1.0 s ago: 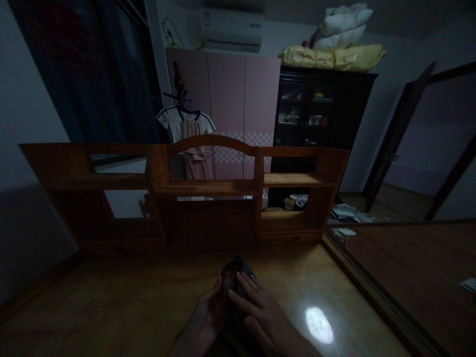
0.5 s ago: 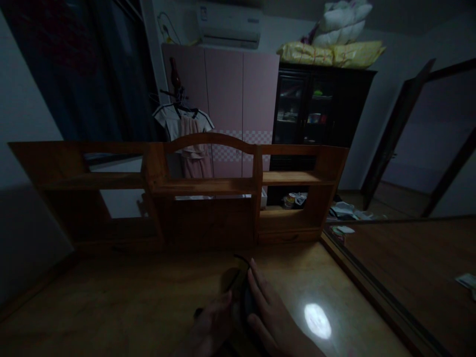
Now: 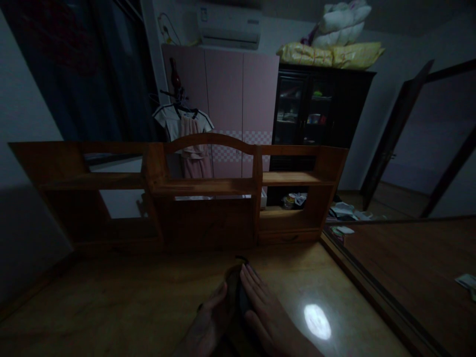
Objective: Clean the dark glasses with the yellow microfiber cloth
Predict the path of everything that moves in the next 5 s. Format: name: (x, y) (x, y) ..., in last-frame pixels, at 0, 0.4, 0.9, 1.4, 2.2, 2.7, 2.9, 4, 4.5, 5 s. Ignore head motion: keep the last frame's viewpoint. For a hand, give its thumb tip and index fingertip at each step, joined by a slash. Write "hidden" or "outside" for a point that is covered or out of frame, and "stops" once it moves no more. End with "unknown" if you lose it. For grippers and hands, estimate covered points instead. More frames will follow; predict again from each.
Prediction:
yellow and gray microfiber cloth: (241, 302) (250, 292) (237, 289) (245, 293) (240, 295) (260, 318) (264, 323) (237, 340) outside (252, 350)
dark transparent glass: (233, 290) (242, 291) (244, 306) (237, 300) (241, 306) (250, 296) (253, 299) (252, 301) (252, 311) (258, 301)
left hand: (228, 283)/(235, 276) (242, 297)/(248, 289) (258, 318)/(261, 311) (239, 293)/(243, 290) (244, 292)/(250, 292) (251, 312)/(249, 309) (256, 326)/(256, 321) unknown
right hand: (246, 314)/(243, 275) (253, 302)/(257, 265) (260, 289)/(246, 290) (250, 304)/(246, 276) (252, 294)/(244, 282) (260, 276)/(248, 300) (263, 276)/(249, 291) (255, 289)/(249, 277) (260, 300)/(250, 290) (267, 285)/(251, 286)

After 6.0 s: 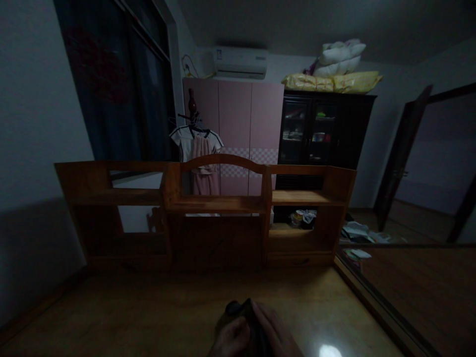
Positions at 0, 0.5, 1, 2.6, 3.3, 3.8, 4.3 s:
yellow and gray microfiber cloth: (253, 325) (264, 320) (258, 324) (260, 329) (264, 342) (266, 341) (268, 340)
dark transparent glass: (248, 327) (259, 318) (250, 321) (263, 333) (255, 318) (253, 318) (252, 321)
right hand: (256, 343)/(253, 306) (268, 310)/(254, 301) (258, 347)/(254, 304) (279, 311)/(266, 317) (270, 336)/(259, 301) unknown

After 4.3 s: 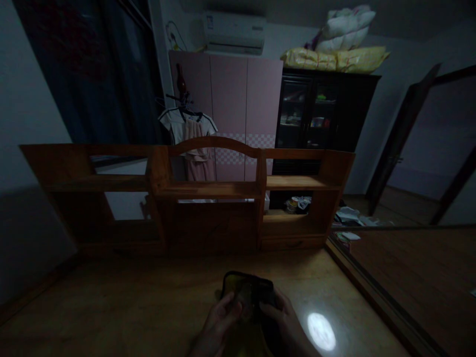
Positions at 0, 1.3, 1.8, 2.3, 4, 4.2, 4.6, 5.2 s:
yellow and gray microfiber cloth: (259, 315) (242, 307) (248, 306) (261, 311) (261, 306) (262, 308) (266, 312) (267, 316)
dark transparent glass: (244, 299) (254, 308) (254, 301) (250, 297) (250, 301) (251, 302) stops
left hand: (243, 302)/(246, 298) (252, 336)/(261, 329) (257, 331)/(261, 328) (247, 324)/(257, 321) (254, 333)/(257, 335) (255, 334)/(257, 337) (259, 337)/(261, 344) (254, 336)/(260, 340)
right hand: (262, 306)/(257, 283) (264, 287)/(251, 302) (256, 292)/(249, 286) (260, 286)/(249, 289) (259, 309)/(258, 293) unknown

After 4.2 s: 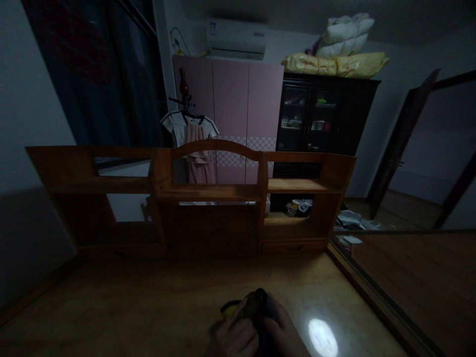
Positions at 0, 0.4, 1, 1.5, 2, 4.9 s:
yellow and gray microfiber cloth: (263, 313) (267, 317) (268, 322) (267, 314) (261, 317) (264, 316)
left hand: (256, 341)/(258, 343) (261, 344)/(262, 351) (256, 343)/(262, 347) (250, 325)/(250, 313) (253, 329)/(252, 318) unknown

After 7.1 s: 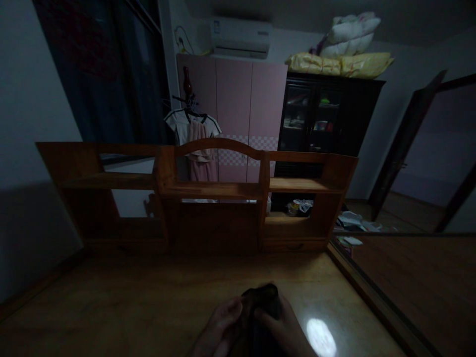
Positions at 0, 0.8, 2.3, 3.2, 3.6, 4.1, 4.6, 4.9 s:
yellow and gray microfiber cloth: (263, 317) (262, 318) (263, 319) (260, 332) (260, 333) (260, 333) (260, 324) (260, 324)
dark transparent glass: (248, 307) (249, 305) (255, 297) (250, 322) (241, 318) (250, 326) stops
left hand: (245, 307)/(249, 303) (244, 304)/(245, 293) (244, 328)/(259, 318) (252, 352)/(251, 301) (251, 341)/(243, 291) (255, 350)/(252, 302) (256, 354)/(250, 298) (243, 338)/(249, 295)
right hand: (257, 310)/(257, 297) (265, 295)/(256, 290) (262, 304)/(254, 295) (254, 317)/(253, 317) unknown

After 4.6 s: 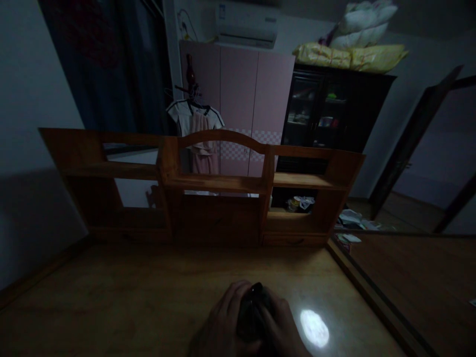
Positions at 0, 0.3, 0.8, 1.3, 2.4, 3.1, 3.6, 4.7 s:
yellow and gray microfiber cloth: (260, 312) (261, 312) (247, 311) (258, 319) (256, 318) (255, 317) (260, 317) (259, 313)
dark transparent glass: (248, 313) (249, 313) (259, 309) (255, 309) (248, 311) (250, 305) (253, 307) (249, 307)
left hand: (256, 339)/(252, 287) (244, 325)/(250, 285) (251, 328)/(268, 308) (247, 332)/(263, 298) (247, 321)/(252, 290) (249, 323)/(262, 304) (254, 329)/(262, 300) (257, 334)/(251, 286)
right hand: (257, 303)/(253, 297) (255, 309)/(252, 287) (255, 318)/(250, 291) (260, 307)/(257, 290) (258, 316)/(250, 289) (259, 310)/(255, 287) (261, 310)/(252, 303) (266, 289)/(248, 297)

